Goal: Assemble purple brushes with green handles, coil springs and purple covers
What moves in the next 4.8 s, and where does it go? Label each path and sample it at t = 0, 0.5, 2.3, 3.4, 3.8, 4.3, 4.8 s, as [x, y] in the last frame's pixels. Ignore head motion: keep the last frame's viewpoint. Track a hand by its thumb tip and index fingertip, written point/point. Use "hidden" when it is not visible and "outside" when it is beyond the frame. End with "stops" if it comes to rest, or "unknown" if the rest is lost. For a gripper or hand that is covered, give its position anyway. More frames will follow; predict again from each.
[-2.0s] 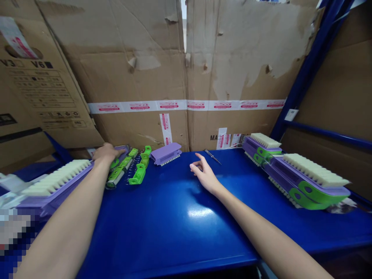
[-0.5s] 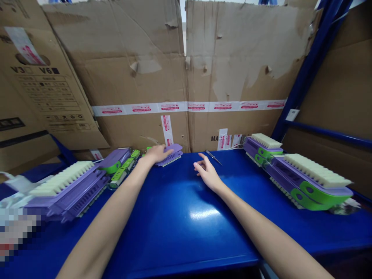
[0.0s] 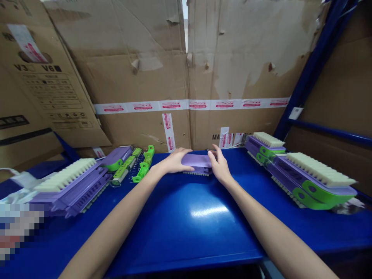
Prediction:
purple brush with cover: [197, 163] [192, 161] [185, 164] [191, 159] [191, 158] [192, 159] [189, 160]
green plastic handle: [141, 173] [141, 173] [141, 173] [138, 169] [154, 166] [170, 163] [172, 164]
left hand: [190, 167]/[192, 151] [188, 164]/[185, 152] [187, 165]/[184, 157] [153, 173]/[155, 170] [164, 172]/[167, 168] [172, 165]/[165, 164] [175, 155]/[173, 163]
right hand: [211, 151]/[211, 145] [208, 155]/[207, 149] [177, 172]/[177, 166] [199, 164]/[198, 151] [199, 164]/[198, 151] [199, 165]/[202, 149] [197, 167]/[199, 151]

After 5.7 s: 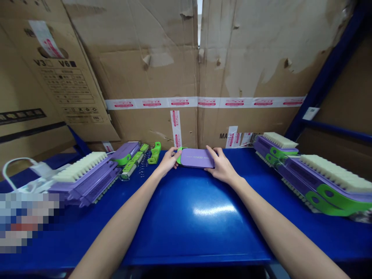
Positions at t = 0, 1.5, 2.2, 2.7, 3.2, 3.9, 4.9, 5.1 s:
green plastic handle: [179, 155] [182, 159] [186, 159] [188, 159] stops
small green brush with white bristles: [128, 170] [128, 170] [128, 170] hidden hidden hidden [180, 160] [174, 158]
left hand: [182, 149]/[181, 150] [192, 166]/[189, 153] [174, 151]/[170, 148] [138, 162]/[138, 158] [133, 168]/[135, 160] [167, 159]/[166, 150] [185, 160]/[180, 154] [179, 157]/[172, 152]

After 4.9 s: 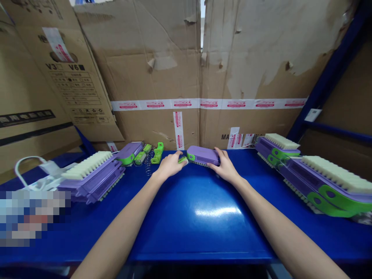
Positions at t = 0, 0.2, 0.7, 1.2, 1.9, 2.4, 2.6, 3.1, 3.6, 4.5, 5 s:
purple brush with cover: [203, 156] [203, 155] [207, 153] [207, 153] [207, 153] [207, 152] [207, 153] [207, 152] [207, 153] [208, 152] [211, 152]
green plastic handle: [191, 157] [191, 156] [196, 153] [196, 153] [196, 153] [196, 153] [195, 153] [195, 153] [196, 154] [197, 153] [200, 151]
small green brush with white bristles: [183, 160] [177, 158] [175, 155] [176, 157] [176, 162] [175, 163] [176, 162] [180, 155] stops
small green plastic clip: hidden hidden hidden hidden hidden hidden hidden hidden hidden [169, 152] [183, 157]
metal coil spring: [148, 167] [148, 167] [148, 167] [148, 167] [148, 167] [148, 167] [148, 167] [148, 167] [148, 170] [186, 167] [203, 165]
left hand: [187, 161]/[182, 155] [181, 157]/[175, 152] [176, 157]/[173, 154] [178, 157]/[175, 156] [179, 156]/[175, 156] [176, 154]/[175, 156] [175, 152]/[173, 153] [175, 156]/[174, 154] [152, 162]/[150, 158] [173, 153]/[167, 150] [193, 158]/[191, 159]
right hand: [208, 163]/[213, 147] [208, 163]/[214, 147] [211, 160]/[218, 147] [211, 160]/[218, 147] [211, 160]/[218, 147] [211, 160]/[218, 147] [211, 160]/[218, 147] [211, 160]/[218, 147] [211, 160]/[218, 147] [212, 160]/[219, 147] [214, 159]/[222, 147]

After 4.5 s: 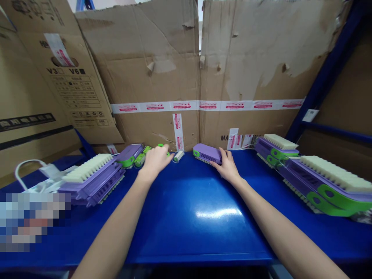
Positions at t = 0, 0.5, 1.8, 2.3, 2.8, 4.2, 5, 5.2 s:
small green plastic clip: [169, 153] [183, 159] [186, 163] [188, 166] [193, 161] [193, 163] stops
metal coil spring: [183, 168] [203, 167] [202, 159] [199, 158] [214, 158] [211, 159] stops
left hand: [173, 155]/[167, 152] [193, 159]/[191, 161] [187, 162]/[192, 161] [194, 159]/[194, 160] [202, 160]/[200, 162] [200, 162]/[197, 157] [199, 162]/[198, 150] [199, 162]/[199, 153]
right hand: [212, 161]/[218, 148] [214, 160]/[221, 148] [209, 162]/[207, 154] [205, 156]/[207, 149] [197, 155]/[198, 153] [199, 162]/[199, 158] stops

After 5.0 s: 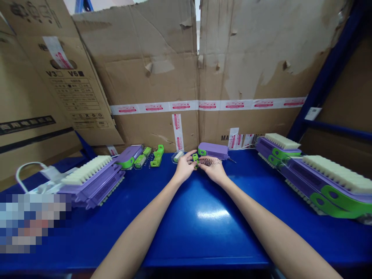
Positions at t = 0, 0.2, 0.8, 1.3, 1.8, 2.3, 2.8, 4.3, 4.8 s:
small green plastic clip: [196, 161] [196, 164] [197, 167] [197, 168] [196, 168] [196, 168] [197, 170] stops
metal coil spring: [210, 161] [210, 161] [206, 163] [207, 164] [205, 165] [206, 165] [205, 164] [201, 164] [202, 167]
left hand: [198, 162]/[197, 150] [199, 163]/[199, 154] [198, 166]/[199, 155] [199, 164]/[200, 158] [197, 168]/[198, 158] [198, 169]/[200, 158] [202, 172]/[207, 162] [195, 172]/[206, 163] [197, 175]/[207, 164]

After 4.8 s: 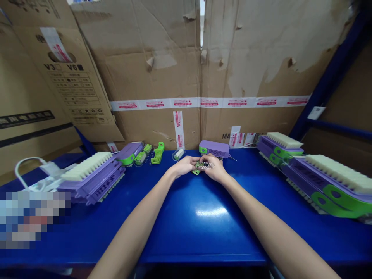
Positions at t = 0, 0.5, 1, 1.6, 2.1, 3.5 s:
metal coil spring: [203, 165] [201, 165] [198, 159] [205, 160] [206, 163] [206, 157]
left hand: [198, 172]/[208, 162] [202, 169]/[208, 162] [200, 168]/[206, 160] [198, 167]/[204, 160] [199, 170]/[201, 157] [201, 168]/[201, 158]

